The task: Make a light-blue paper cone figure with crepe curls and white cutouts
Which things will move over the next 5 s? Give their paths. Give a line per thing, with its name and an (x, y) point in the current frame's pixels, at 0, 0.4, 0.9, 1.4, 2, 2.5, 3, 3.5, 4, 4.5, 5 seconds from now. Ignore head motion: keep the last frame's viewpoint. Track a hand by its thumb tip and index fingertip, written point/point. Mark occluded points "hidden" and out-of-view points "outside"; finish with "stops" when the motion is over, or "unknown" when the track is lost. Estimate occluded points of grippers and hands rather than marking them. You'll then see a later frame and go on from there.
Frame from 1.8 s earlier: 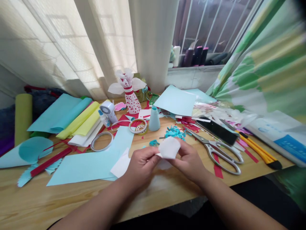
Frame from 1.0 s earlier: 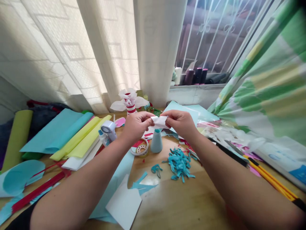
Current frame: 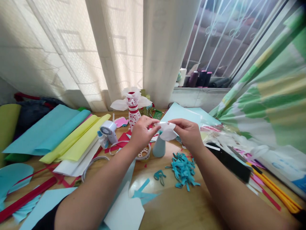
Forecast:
left hand: (160, 127)/(160, 122) (158, 135)/(162, 125) (160, 135)/(163, 125) (166, 140)/(164, 131) (165, 137)/(164, 131) (164, 139)/(163, 132) (165, 137)/(165, 132) (166, 138)/(164, 134) (165, 138)/(162, 136) (165, 139)/(161, 137) (159, 129)/(159, 124)
right hand: (170, 126)/(168, 123) (171, 127)/(169, 125) (169, 128)/(167, 127) (168, 130)/(165, 127) (166, 129)/(164, 127) (169, 130)/(166, 124) (162, 135)/(164, 129) (163, 132)/(165, 130) (167, 129)/(166, 129) (167, 129)/(165, 128) (175, 125)/(175, 125)

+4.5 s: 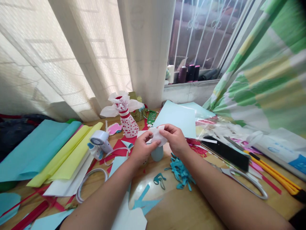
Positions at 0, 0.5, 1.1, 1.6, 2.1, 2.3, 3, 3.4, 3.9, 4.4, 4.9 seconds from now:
white curvy paper cutout: (158, 135) (161, 130) (179, 211) (175, 219) (175, 216) stops
small light-blue paper cone: (127, 144) (127, 144) (127, 144) (127, 144) (137, 132) (141, 127) (160, 122) (157, 137) (157, 137) (157, 137) (156, 139)
left hand: (159, 141)/(156, 139) (152, 132)/(152, 127) outside/(136, 224) (113, 183)/(123, 176) unknown
right hand: (160, 130)/(159, 130) (166, 126)/(167, 125) (175, 208)/(174, 202) (180, 218)/(175, 218) (188, 189)/(181, 185) (177, 153)/(167, 143) (166, 123)/(166, 126) (161, 137)/(161, 141) (161, 137)/(158, 139) (160, 138)/(153, 129) (154, 151)/(150, 131)

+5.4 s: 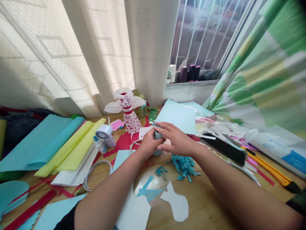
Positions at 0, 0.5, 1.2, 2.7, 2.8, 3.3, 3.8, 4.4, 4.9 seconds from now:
white curvy paper cutout: (176, 203) (176, 203) (177, 202) (171, 200) (172, 201) (178, 208) (180, 207) (179, 212) (173, 218)
long light-blue paper sheet: (54, 213) (54, 213) (54, 213) (54, 213) (54, 213) (54, 213) (54, 213) (60, 217) (89, 185)
left hand: (166, 139)/(164, 131) (166, 139)/(164, 133) (161, 170)/(162, 171) (172, 212)/(166, 211) (172, 213)/(167, 211) (176, 226)/(168, 225) (156, 227)/(160, 226) outside/(105, 210) (68, 221)/(68, 224)
right hand: (158, 147)/(154, 128) (160, 143)/(156, 125) (190, 225)/(181, 202) (192, 201)/(185, 205) (190, 200)/(186, 206) (188, 211)/(179, 191) (186, 212)/(182, 194) outside/(185, 228) outside

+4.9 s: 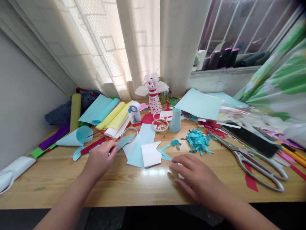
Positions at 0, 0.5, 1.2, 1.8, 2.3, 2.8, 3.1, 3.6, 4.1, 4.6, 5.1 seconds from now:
white curvy paper cutout: (181, 175) (190, 176) stops
light-blue rectangular paper sheet: (142, 142) (142, 142) (139, 133) (149, 138) (177, 127) (173, 126) (167, 123) (173, 135) (180, 139) (178, 144) (173, 142)
white notched paper offcut: (151, 155) (147, 156) (161, 149) (156, 152) stops
long light-blue paper sheet: (122, 143) (96, 158) (99, 157) stops
left hand: (117, 147)/(116, 150) (120, 161)/(129, 151) (125, 138)/(125, 139) (135, 147)/(135, 146) (142, 149)/(151, 147) (187, 141)/(190, 143) (183, 144)/(188, 149) (191, 154)/(188, 150) (189, 150)/(186, 149) (188, 151)/(191, 160) (192, 157)/(192, 162)
right hand: (178, 176)/(170, 170) (153, 164)/(152, 158) (170, 146)/(170, 150) (157, 140)/(154, 136) (203, 140)/(199, 136) (200, 155)/(195, 149) (197, 151)/(196, 153) (190, 149)/(195, 151) (196, 157)/(191, 151) (196, 155)/(197, 155) (194, 153)/(196, 150)

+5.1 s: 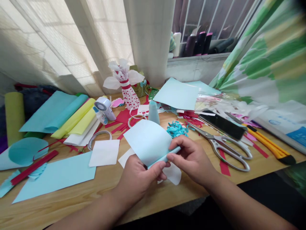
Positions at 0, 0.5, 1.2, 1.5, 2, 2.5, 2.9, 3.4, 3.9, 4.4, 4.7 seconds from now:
light-blue rectangular paper sheet: (150, 142) (156, 142) (171, 147) (153, 163) (159, 158) (164, 155) (169, 161) (167, 160) (169, 160) (169, 162) (169, 164)
large silver scissors: (219, 142) (219, 142) (219, 142) (219, 143) (254, 220) outside outside outside outside (209, 225) outside
left hand: (166, 162)/(167, 166) (164, 160)/(165, 174) (168, 167)/(168, 169) (148, 173)/(147, 172) (149, 167)/(150, 162) (157, 164)/(159, 156) (164, 169)/(164, 164) (162, 169)/(161, 164) (162, 171)/(162, 167) (165, 173)/(164, 172) (168, 176)/(168, 175)
right hand: (168, 156)/(171, 152) (171, 167)/(169, 162) (196, 186)/(191, 176) (232, 155)/(223, 144) outside/(221, 189) outside/(205, 221) outside/(193, 221) outside/(195, 217) outside/(191, 222) outside/(186, 216) outside/(185, 215)

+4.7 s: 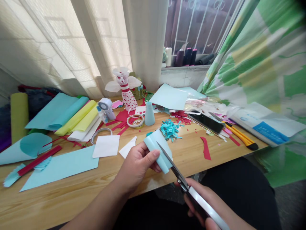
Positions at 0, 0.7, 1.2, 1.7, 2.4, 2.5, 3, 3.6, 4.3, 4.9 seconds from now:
light-blue rectangular paper sheet: (162, 146) (164, 144) (150, 137) (142, 133) stops
light-blue rolled paper tube: hidden hidden hidden (115, 147) (148, 137) (150, 139) (153, 143) (152, 143) (148, 106) (150, 95)
large silver scissors: (188, 188) (181, 184) (168, 176) (161, 157) (200, 127) (201, 130) stops
left hand: (160, 150)/(160, 152) (160, 152)/(160, 156) (148, 147)/(147, 150) (120, 141)/(121, 145) (153, 140)/(148, 145) (153, 141)/(150, 147) (156, 147)/(153, 151) (154, 144)/(157, 155) (141, 131)/(142, 133) (142, 119)/(140, 111)
right hand: (210, 228)/(174, 186) (198, 215)/(170, 181) (174, 200)/(156, 176) (160, 168)/(154, 156) (201, 129)/(199, 122) (192, 132)/(190, 124) (158, 138)/(157, 141) (156, 151)/(149, 137) (152, 105)/(153, 104) (154, 93)/(154, 95)

